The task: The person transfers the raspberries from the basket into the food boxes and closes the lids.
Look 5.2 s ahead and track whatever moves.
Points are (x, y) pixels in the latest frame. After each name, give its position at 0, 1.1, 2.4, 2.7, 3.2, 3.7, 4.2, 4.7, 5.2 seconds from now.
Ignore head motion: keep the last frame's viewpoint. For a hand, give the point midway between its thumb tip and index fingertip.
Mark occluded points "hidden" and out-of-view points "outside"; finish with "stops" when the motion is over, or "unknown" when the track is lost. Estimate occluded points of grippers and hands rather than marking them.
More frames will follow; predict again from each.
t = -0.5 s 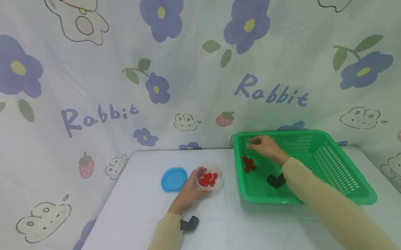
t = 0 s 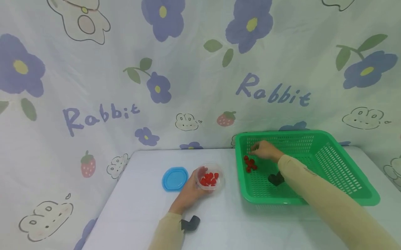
red raspberry: (252, 162) (251, 160) (250, 148) (249, 147) (245, 150) (237, 156) (225, 161) (214, 168) (208, 173)
right hand: (244, 153) (246, 163) (243, 150) (242, 150) (239, 152) (231, 158) (218, 164) (208, 170) (202, 172)

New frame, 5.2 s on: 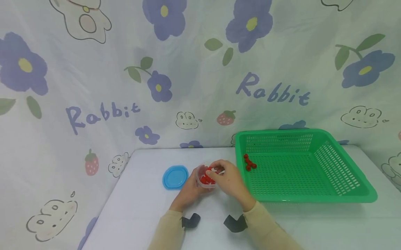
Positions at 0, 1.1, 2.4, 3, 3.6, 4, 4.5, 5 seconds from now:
right hand: (202, 171) (207, 170) (209, 170) (206, 170) (200, 170) (202, 165) (212, 157) (224, 147)

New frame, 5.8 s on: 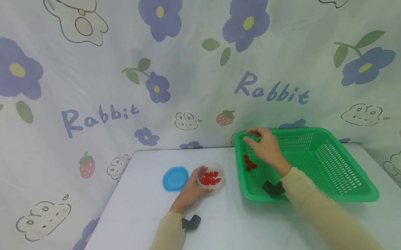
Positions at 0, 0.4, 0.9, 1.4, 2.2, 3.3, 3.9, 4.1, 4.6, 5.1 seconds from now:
red raspberry: (254, 166) (254, 166) (254, 166) (254, 166) (255, 165) (252, 161) (250, 153) (248, 151) (246, 150) (240, 156)
right hand: (240, 136) (242, 138) (244, 146) (247, 157) (248, 166) (246, 161) (243, 154) (242, 153) (240, 153) (234, 161)

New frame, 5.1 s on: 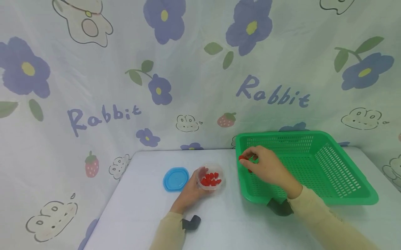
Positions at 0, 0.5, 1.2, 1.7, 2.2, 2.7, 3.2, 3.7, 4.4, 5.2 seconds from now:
red raspberry: (242, 158) (230, 164) (214, 173) (208, 176) (212, 176) (215, 175) hidden hidden hidden hidden
right hand: (235, 162) (224, 168) (208, 176) (202, 178) (206, 178) (209, 177) (208, 177) (204, 179) (211, 165) (231, 149)

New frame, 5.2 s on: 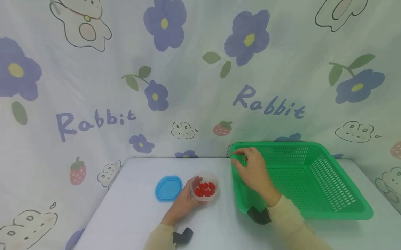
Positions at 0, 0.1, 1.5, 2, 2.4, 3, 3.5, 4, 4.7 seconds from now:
right hand: (227, 157) (228, 156) (239, 160) (237, 167) (237, 169) (237, 167) (236, 164) (234, 162) (232, 168)

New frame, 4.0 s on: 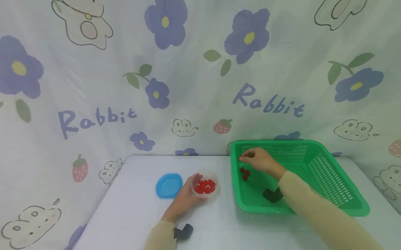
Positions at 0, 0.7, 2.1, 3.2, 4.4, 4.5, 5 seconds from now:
red raspberry: (241, 158) (238, 163) (211, 176) (204, 180) hidden hidden hidden
right hand: (234, 159) (231, 165) (204, 179) (198, 181) (196, 174) (198, 172) (208, 165)

